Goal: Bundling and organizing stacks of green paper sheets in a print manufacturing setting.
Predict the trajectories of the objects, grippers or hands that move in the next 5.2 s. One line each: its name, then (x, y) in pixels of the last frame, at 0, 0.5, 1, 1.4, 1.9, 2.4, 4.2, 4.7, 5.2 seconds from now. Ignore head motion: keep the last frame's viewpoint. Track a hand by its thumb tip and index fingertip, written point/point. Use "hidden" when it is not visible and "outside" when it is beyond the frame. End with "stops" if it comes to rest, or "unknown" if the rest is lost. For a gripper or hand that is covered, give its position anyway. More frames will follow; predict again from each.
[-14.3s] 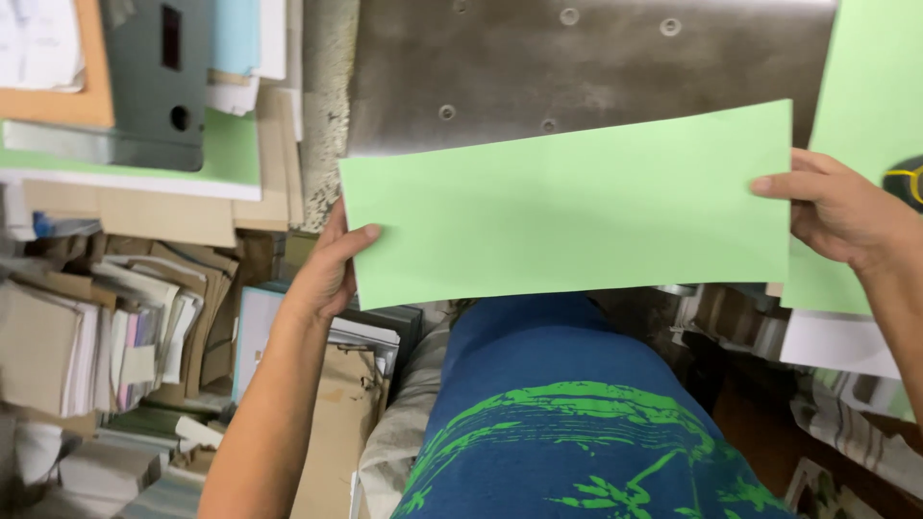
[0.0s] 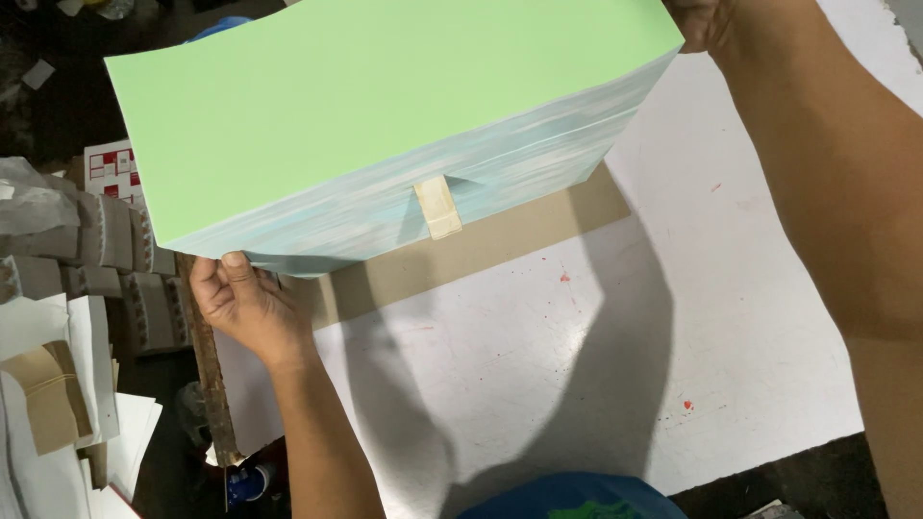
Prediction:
green-topped paper stack: (389, 94) (404, 95) (398, 91) (405, 88) (407, 81) (407, 81) (407, 81) (383, 83) (370, 90)
flat wooden stick: (437, 206) (437, 206) (437, 206) (437, 206) (437, 206) (422, 209) (328, 102) stops
left hand: (232, 252)/(221, 239) (239, 254)/(208, 242) (347, 229)/(294, 151) (339, 228)/(290, 152) (341, 224)/(293, 147) (334, 216)/(291, 137) (400, 251)/(341, 236) (585, 126)/(569, 147) (584, 114)/(570, 141)

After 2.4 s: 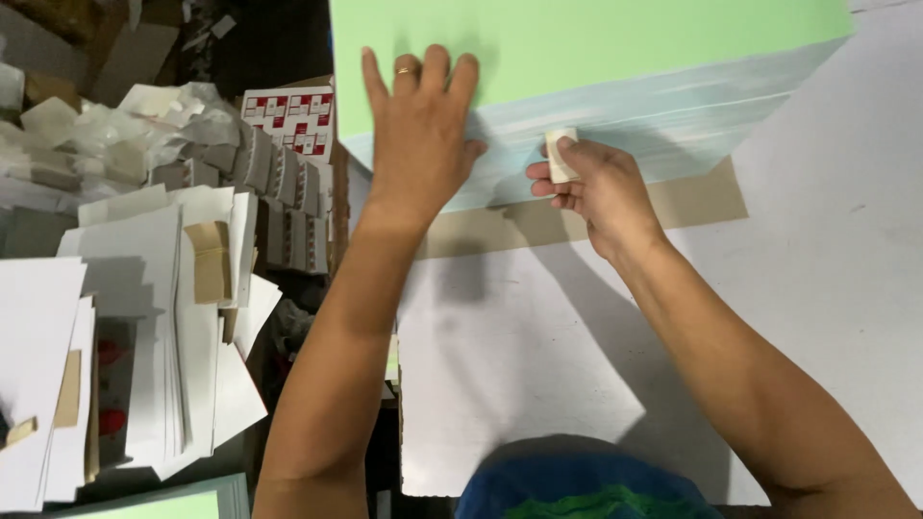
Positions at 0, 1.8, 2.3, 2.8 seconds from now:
green-topped paper stack: (577, 36) (577, 36) (542, 39) (521, 52)
flat wooden stick: (561, 151) (498, 44) stops
left hand: (476, 148)/(467, 64) (533, 185)/(491, 155) (742, 103)/(716, 124) (744, 90)/(719, 118)

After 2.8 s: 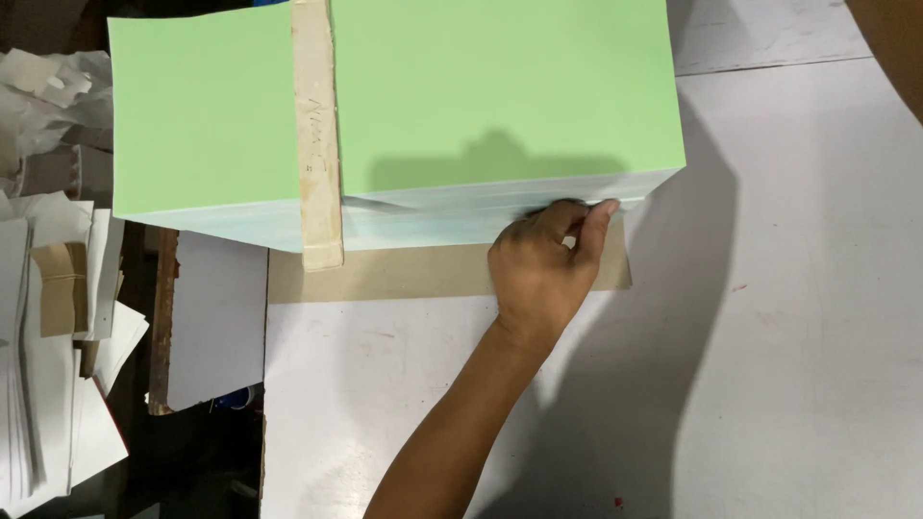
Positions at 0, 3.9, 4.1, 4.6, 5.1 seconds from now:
green-topped paper stack: (404, 94) (250, 74) (248, 75) (263, 86) (345, 116)
left hand: (608, 204)/(587, 225) (175, 212)/(164, 189) (171, 208)/(171, 197) (183, 214)/(167, 192) (190, 221)/(186, 211)

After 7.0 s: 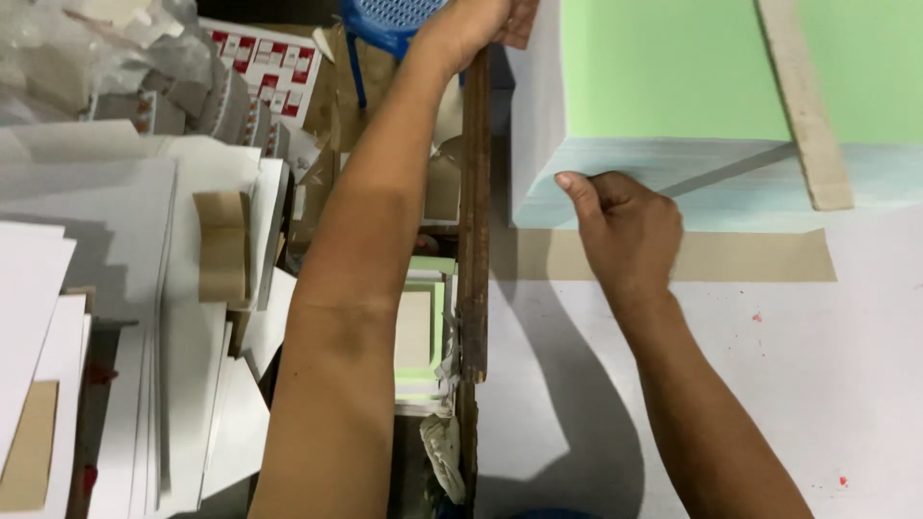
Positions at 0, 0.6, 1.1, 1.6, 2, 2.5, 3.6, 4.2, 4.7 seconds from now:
green-topped paper stack: (808, 58) (712, 50) stops
left hand: outside/(538, 19) outside/(560, 2) outside outside (568, 31)/(570, 11) (556, 36)/(554, 20) (547, 40)/(532, 58) (546, 35)/(526, 59) (544, 23)/(519, 60)
right hand: (558, 178)/(581, 213) (564, 181)/(566, 195) (560, 183)/(561, 211) (553, 187)/(559, 213) (577, 186)/(577, 208) (563, 187)/(572, 214) stops

